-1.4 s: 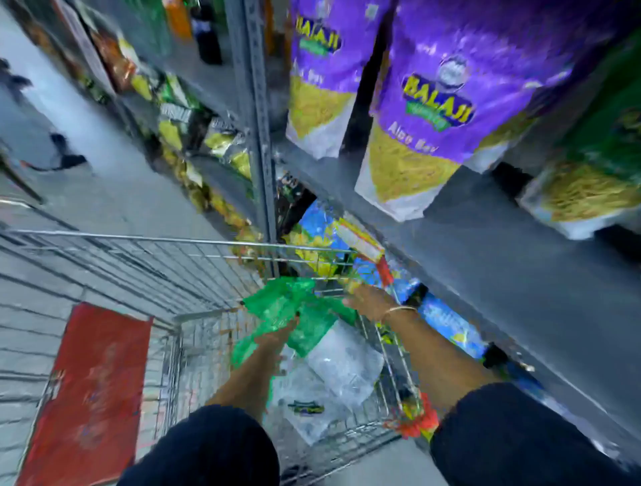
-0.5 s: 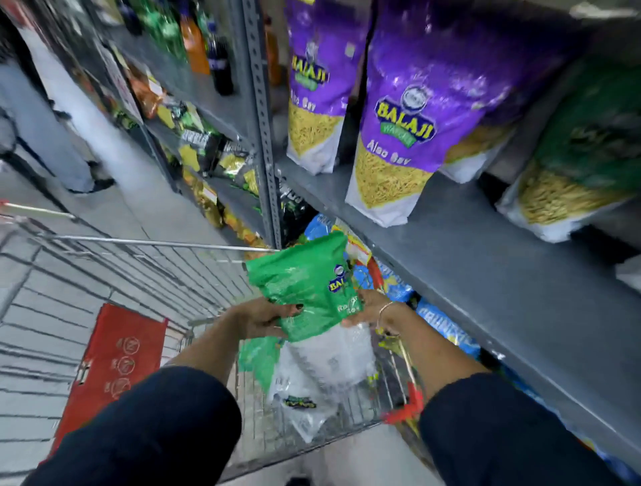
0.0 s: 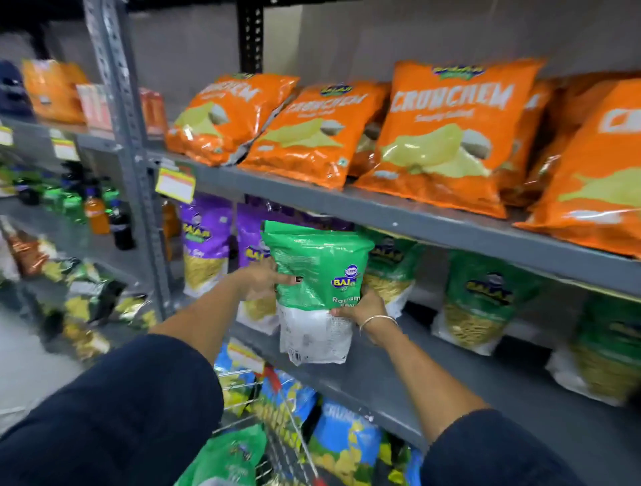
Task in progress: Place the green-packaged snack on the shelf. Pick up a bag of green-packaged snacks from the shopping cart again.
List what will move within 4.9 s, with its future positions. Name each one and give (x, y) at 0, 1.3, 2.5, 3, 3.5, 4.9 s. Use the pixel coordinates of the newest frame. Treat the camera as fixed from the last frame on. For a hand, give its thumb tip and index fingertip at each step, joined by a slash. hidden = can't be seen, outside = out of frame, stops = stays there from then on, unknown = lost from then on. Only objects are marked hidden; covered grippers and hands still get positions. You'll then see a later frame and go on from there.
green Balaji Ratlami Sev bag: (317, 293) (388, 308) (378, 316) stops
green Balaji Ratlami Sev bag: (228, 461) (228, 461) (228, 461) (210, 475) (201, 446) (540, 360)
left hand: (305, 282)/(289, 272) (377, 333)/(374, 301) (202, 408)/(191, 430) (209, 476)/outside (198, 461)/(198, 454) (474, 372)/(476, 350)
right hand: (335, 322)/(339, 300) (386, 353)/(406, 325) (248, 422)/(261, 420) (225, 467)/(234, 472) (226, 449)/(237, 427) (532, 370)/(567, 376)

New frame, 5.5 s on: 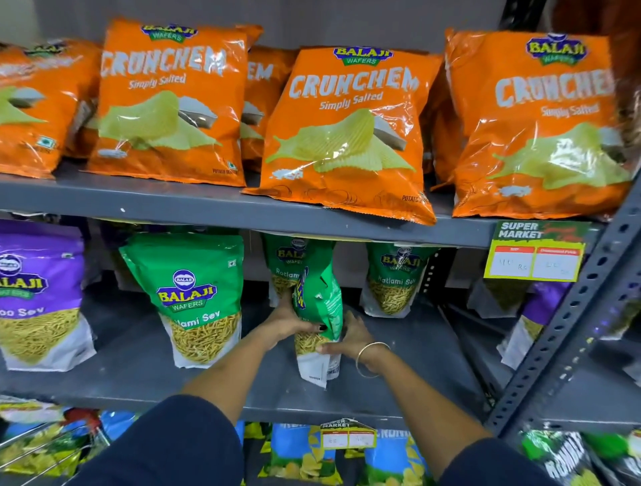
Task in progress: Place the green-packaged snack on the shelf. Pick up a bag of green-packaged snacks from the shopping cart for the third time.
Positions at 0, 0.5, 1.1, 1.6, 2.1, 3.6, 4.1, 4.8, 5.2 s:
green Balaji Ratlami Sev bag: (319, 311) (329, 307) stops
green Balaji Ratlami Sev bag: hidden hidden hidden hidden outside (142, 371) (409, 342) (421, 319) (422, 320)
left hand: (318, 333)/(301, 293) (302, 326)/(292, 299) (313, 331)/(292, 313) (62, 439)/(55, 460) outside (121, 390)/(102, 368) (406, 350)/(385, 334) (405, 324)/(406, 311) (427, 331)/(417, 304)
right hand: (313, 353)/(339, 315) (342, 335)/(349, 302) (353, 365)/(363, 365) (137, 424)/(158, 424) outside (166, 394)/(181, 361) (430, 369)/(437, 347) (437, 322)/(474, 323) (445, 363)/(436, 337)

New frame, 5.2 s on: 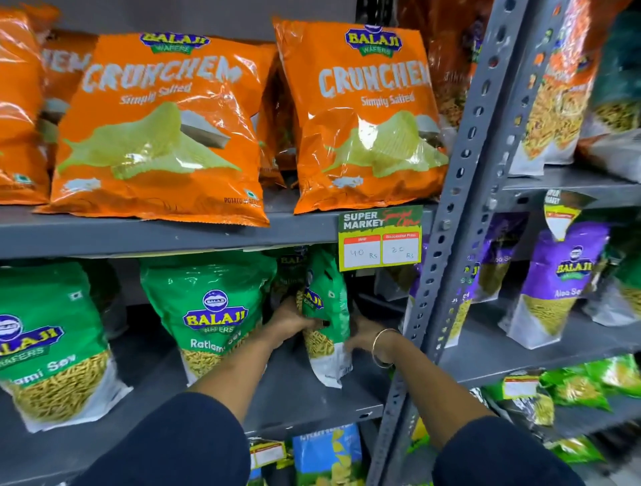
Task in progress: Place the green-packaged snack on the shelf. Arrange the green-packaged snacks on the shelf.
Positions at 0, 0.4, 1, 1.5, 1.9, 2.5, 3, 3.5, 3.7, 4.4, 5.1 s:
green Balaji Ratlami Sev bag: (45, 343) (45, 343) (45, 343) (45, 343) (39, 346) outside outside outside outside outside outside
green Balaji Ratlami Sev bag: (212, 316) (212, 316) (212, 316) (212, 316) (212, 316) (212, 316) (212, 316) (212, 316) (212, 316) (206, 325) (150, 342)
green Balaji Ratlami Sev bag: (325, 316) (334, 312) (332, 305) (348, 305) stops
left hand: (322, 327)/(314, 302) (316, 325)/(309, 302) (328, 320)/(313, 301) (215, 397)/(203, 415) (45, 411)/(51, 386) outside outside outside outside (37, 442)/(24, 378) (146, 395)/(151, 366)
right hand: (342, 355)/(335, 330) (339, 344)/(357, 317) (350, 336)/(366, 320) (244, 407)/(264, 399) (96, 402)/(137, 349) outside/(14, 275) outside/(25, 266) outside/(24, 374) outside/(18, 380) (191, 384)/(226, 373) (163, 405)/(188, 361)

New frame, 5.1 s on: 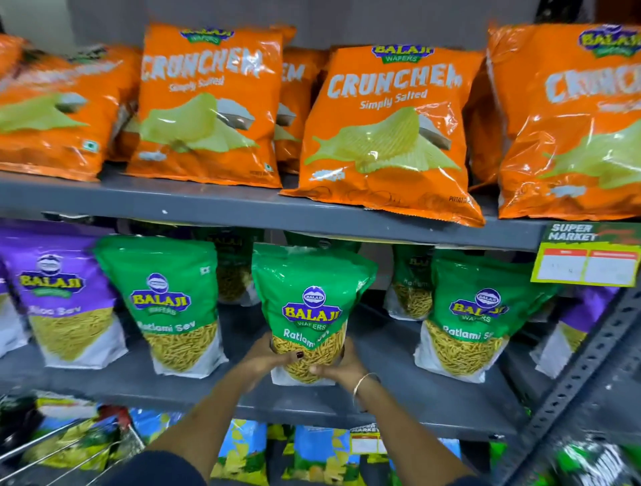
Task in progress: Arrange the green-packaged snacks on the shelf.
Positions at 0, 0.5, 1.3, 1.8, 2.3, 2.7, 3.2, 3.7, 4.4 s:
green Balaji Ratlami Sev bag: (309, 315) (296, 315) (311, 315) stops
green Balaji Ratlami Sev bag: (473, 316) (473, 316) (473, 316) (473, 316) (460, 314) (445, 323) (445, 325) (449, 324) (463, 329)
left hand: (309, 359)/(296, 335) (294, 344)/(281, 322) (305, 365)/(295, 328) (295, 353)/(264, 335) (462, 371)/(420, 319) (456, 374)/(418, 334) (447, 372)/(413, 342) (446, 380)/(408, 342) (454, 376)/(416, 345)
right hand: (310, 372)/(327, 338) (351, 322)/(348, 320) (319, 359)/(338, 330) (368, 354)/(390, 344) (462, 347)/(496, 341) (449, 357)/(465, 331) (455, 282)/(459, 264) (470, 346)/(496, 326) (467, 358)/(482, 340)

